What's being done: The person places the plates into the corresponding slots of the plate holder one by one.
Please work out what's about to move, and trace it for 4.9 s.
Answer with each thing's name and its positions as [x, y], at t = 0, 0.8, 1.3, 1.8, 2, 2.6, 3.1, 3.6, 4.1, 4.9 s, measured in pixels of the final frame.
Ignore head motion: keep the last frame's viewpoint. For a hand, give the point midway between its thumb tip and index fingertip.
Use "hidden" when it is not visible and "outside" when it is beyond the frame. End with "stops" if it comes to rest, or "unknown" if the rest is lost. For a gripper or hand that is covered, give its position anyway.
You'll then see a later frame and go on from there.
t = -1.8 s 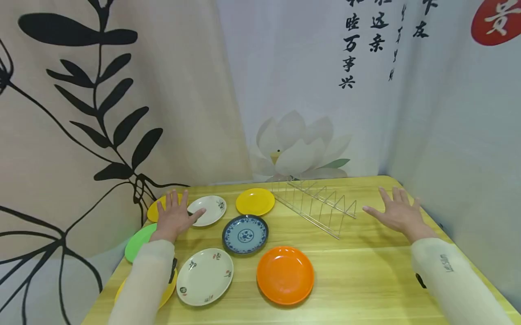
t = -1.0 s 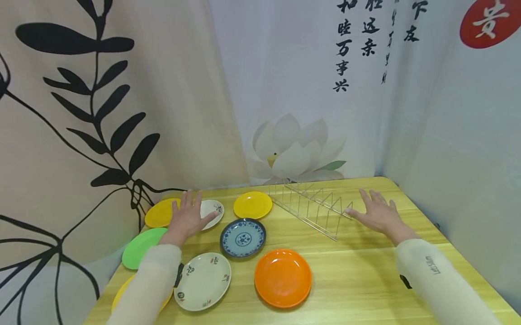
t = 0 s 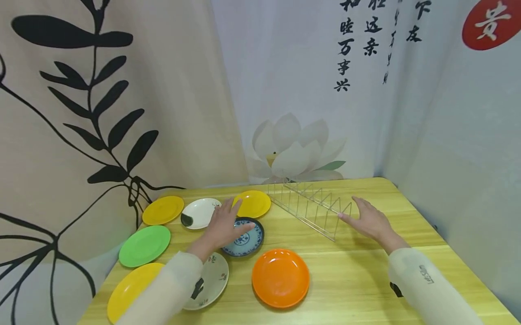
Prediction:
orange plate: [281, 278] [281, 278] [281, 278] [281, 278] [281, 278] [280, 279] [284, 272] [283, 244] [295, 202] [319, 185]
left hand: [243, 212] [256, 238] [255, 259] [254, 265] [253, 266] [253, 268] [257, 260] [257, 238] [271, 199] [300, 184]

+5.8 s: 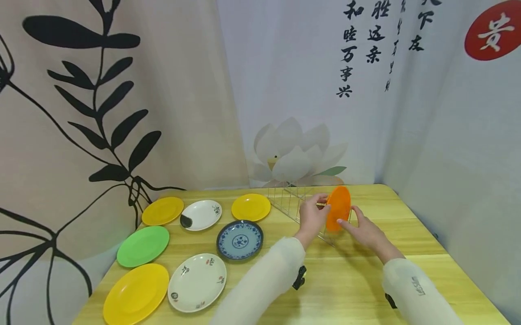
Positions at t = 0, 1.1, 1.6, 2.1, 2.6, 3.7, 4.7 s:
left hand: [324, 200] [275, 193] [244, 193] [220, 204] [211, 221] [215, 232] [216, 236]

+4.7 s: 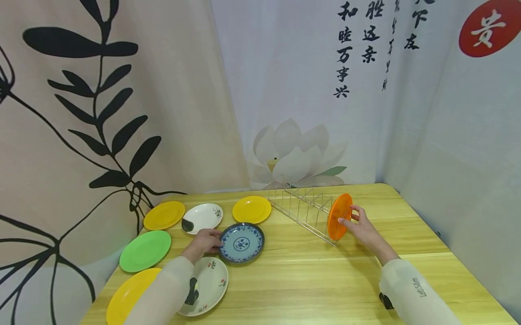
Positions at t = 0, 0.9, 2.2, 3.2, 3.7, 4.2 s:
blue patterned plate: [242, 243] [240, 230] [256, 200] [288, 184] [310, 186] [321, 194]
left hand: [217, 239] [216, 223] [232, 198] [268, 179] [289, 179] [303, 184]

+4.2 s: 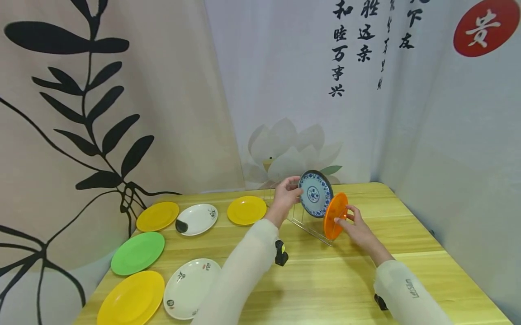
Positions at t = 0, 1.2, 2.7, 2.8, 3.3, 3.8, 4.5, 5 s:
blue patterned plate: [316, 194] [323, 211] stops
left hand: [298, 184] [293, 195] [185, 198] [179, 201] [165, 225] [174, 230] [180, 229] [180, 231]

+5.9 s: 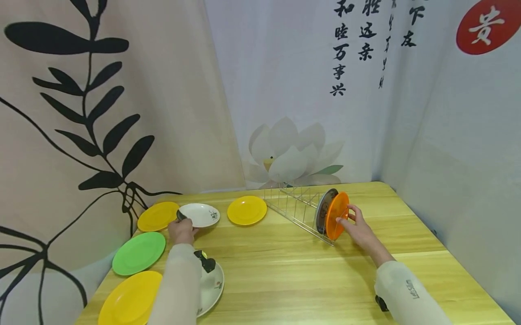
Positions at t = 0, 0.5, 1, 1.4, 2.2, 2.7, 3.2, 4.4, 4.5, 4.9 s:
small white plate with dark patch: [199, 215] [199, 206] [213, 192] [227, 187] [260, 179] [281, 179] [297, 183] [314, 206] stops
left hand: [180, 221] [179, 209] [193, 196] [207, 189] [240, 180] [261, 178] [279, 181] [296, 190] [294, 189] [284, 187]

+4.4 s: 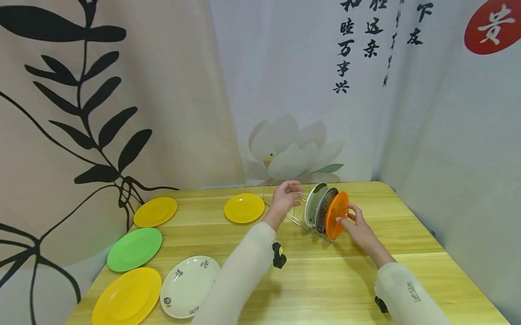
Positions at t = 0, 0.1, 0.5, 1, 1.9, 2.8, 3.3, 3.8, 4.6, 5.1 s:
small yellow plate: [244, 208] [244, 208] [244, 208] [244, 208] [244, 208] [244, 208] [243, 209] [244, 208] [233, 208] [229, 196]
left hand: [296, 188] [295, 188] [284, 185] [257, 185] [215, 208] [222, 217] [223, 218] [228, 217] [214, 210] [211, 195]

